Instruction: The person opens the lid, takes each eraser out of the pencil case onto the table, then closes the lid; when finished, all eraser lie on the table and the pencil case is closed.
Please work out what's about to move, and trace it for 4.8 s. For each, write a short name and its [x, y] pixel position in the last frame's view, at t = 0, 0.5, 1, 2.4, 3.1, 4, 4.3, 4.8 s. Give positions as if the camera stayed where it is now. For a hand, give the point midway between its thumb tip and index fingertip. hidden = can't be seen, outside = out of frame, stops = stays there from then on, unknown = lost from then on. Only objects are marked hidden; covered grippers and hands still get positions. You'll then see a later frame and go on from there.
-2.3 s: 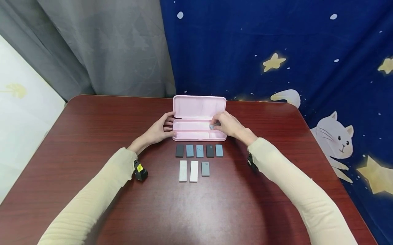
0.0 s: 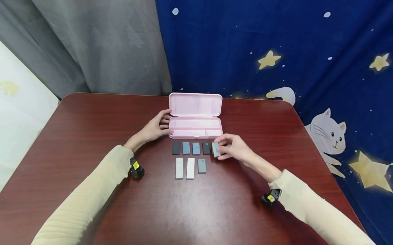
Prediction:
gray-blue eraser: [216, 149] [213, 165] stops
pink pencil case lid: [195, 105] [195, 105] [195, 105] [195, 105] [196, 106] [196, 122] [196, 125] [196, 126]
left hand: [168, 121] [168, 121] [168, 121] [166, 115] [167, 113] [175, 121] [175, 121] [185, 119]
right hand: [213, 146] [209, 162] [210, 163] [217, 115] [217, 115] [213, 120] [209, 122] [199, 119]

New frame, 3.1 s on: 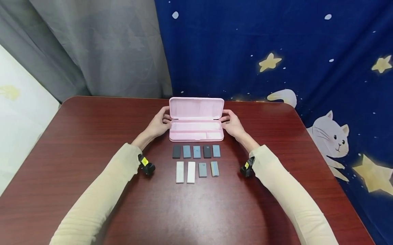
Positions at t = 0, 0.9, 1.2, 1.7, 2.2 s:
pink pencil case lid: [196, 109] [196, 124] [197, 128] stops
left hand: [168, 116] [175, 124] [176, 124] [185, 122] [187, 123]
right hand: [218, 118] [214, 122] [209, 125] [199, 122] [199, 122]

